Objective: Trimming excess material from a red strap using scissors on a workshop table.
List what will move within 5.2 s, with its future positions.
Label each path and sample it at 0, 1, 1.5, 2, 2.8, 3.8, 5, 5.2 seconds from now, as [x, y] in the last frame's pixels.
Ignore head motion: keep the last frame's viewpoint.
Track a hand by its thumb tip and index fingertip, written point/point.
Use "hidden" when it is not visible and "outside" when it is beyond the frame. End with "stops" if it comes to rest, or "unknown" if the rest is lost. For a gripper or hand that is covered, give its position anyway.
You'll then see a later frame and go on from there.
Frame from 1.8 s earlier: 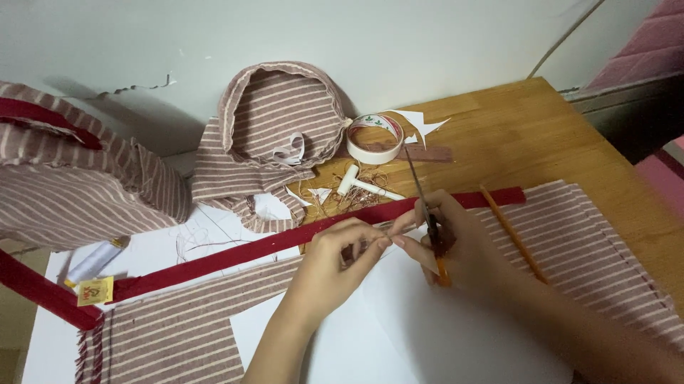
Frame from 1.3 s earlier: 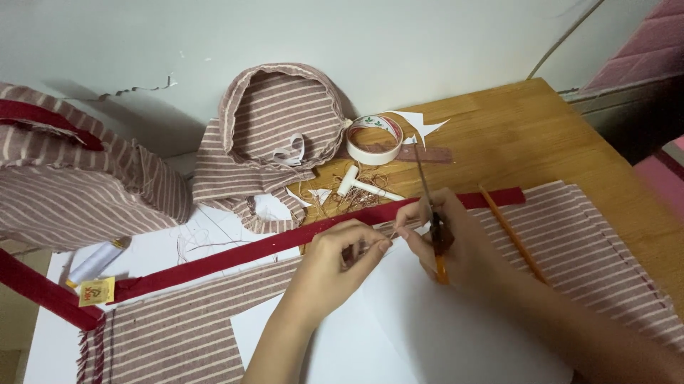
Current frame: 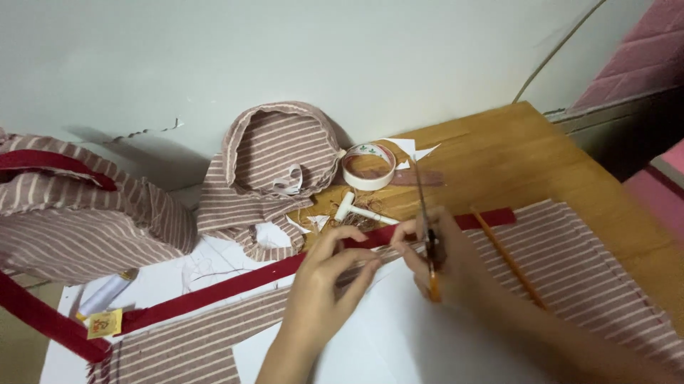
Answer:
orange-handled scissors: [430, 243] [403, 267] [398, 275] [396, 276] [396, 282] stops
left hand: [375, 264]/[377, 259] [361, 284]/[367, 276] [323, 243]/[333, 239] [324, 244]/[333, 245] [320, 250]/[328, 260] [318, 253]/[321, 266] [319, 250]/[327, 253] [320, 250]/[328, 254]
right hand: [397, 250]/[410, 238] [368, 273]/[377, 263] [387, 290]/[380, 297] [385, 292]/[378, 296] [382, 303]/[379, 302] [384, 302]/[381, 302] [374, 307]/[401, 313] [374, 310]/[402, 316]

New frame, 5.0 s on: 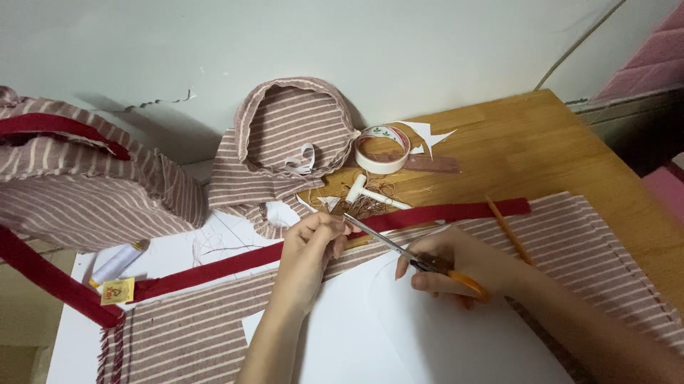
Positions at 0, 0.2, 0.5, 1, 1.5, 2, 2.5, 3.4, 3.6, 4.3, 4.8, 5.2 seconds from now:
orange-handled scissors: [420, 262] [418, 261] [417, 265] [415, 264] [414, 265] [414, 265] [414, 266] [414, 267] [413, 267] [428, 237] [426, 239] [423, 244]
left hand: [342, 225]/[349, 228] [343, 225]/[350, 230] [342, 224]/[350, 230] [341, 227]/[348, 230] [341, 227]/[349, 230] [341, 226]/[350, 229] [342, 227]/[349, 231] [341, 225]/[348, 229] [341, 225]/[348, 231] [372, 250]/[376, 245] [388, 259]/[393, 256] [394, 261]/[398, 260]
right hand: [401, 282]/[426, 290] [400, 285]/[427, 293] [396, 291]/[428, 293] [398, 288]/[426, 295] [399, 289]/[425, 297] [399, 292]/[422, 296] [399, 285]/[414, 290] [399, 292]/[410, 292] [399, 291]/[416, 294] [400, 269]/[407, 246] [401, 259]/[409, 248] [402, 261]/[405, 256]

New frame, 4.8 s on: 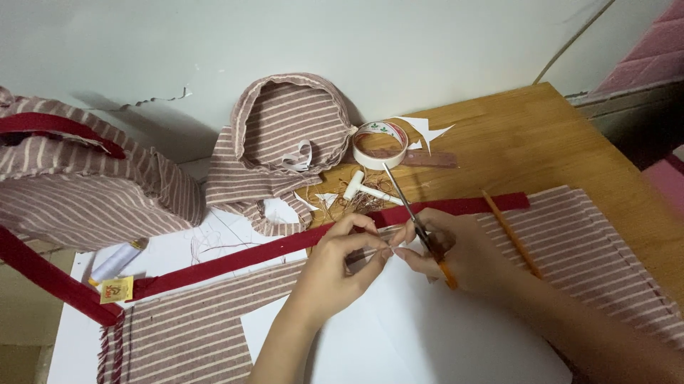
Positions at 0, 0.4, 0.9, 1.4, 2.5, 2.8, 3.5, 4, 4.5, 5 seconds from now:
orange-handled scissors: [423, 235] [420, 239] [433, 228] [435, 224] [433, 228] [436, 226] [433, 228] [438, 228] [410, 250] [411, 254]
left hand: [385, 255]/[390, 252] [392, 257]/[395, 256] [355, 221]/[363, 203] [389, 245]/[382, 222] [381, 239]/[382, 251] [379, 236]/[376, 230] [381, 238]/[379, 241] [381, 239]/[376, 256] [329, 204]/[347, 219] [330, 207]/[343, 224]
right hand: [398, 255]/[407, 244] [399, 257]/[403, 252] [406, 250]/[414, 240] [408, 239]/[416, 230] [406, 243]/[418, 233] [406, 242]/[417, 230] [404, 242]/[418, 233] [424, 237]/[418, 232] [399, 267]/[399, 282] [395, 269]/[414, 289]

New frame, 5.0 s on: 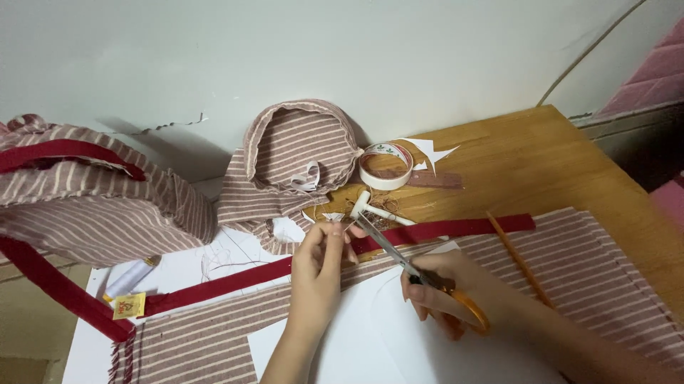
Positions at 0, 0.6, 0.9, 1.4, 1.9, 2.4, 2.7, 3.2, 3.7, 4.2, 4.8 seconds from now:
right hand: [401, 291]/[421, 311] [396, 294]/[415, 305] [394, 294]/[411, 302] [391, 297]/[413, 301] [392, 293]/[412, 305] [396, 293]/[417, 304] [390, 297]/[407, 303] [391, 295]/[413, 308] stops

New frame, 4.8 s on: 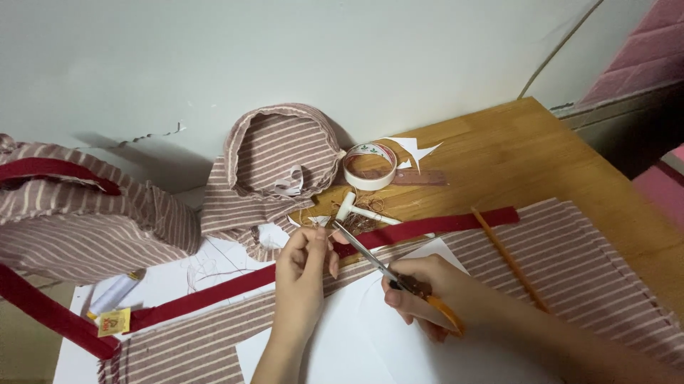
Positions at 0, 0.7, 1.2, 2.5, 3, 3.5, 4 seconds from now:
left hand: [322, 231]/[334, 247] [321, 231]/[331, 250] [320, 231]/[328, 253] [322, 231]/[326, 255] [320, 232]/[322, 257] [318, 230]/[327, 252] [320, 232]/[329, 252]

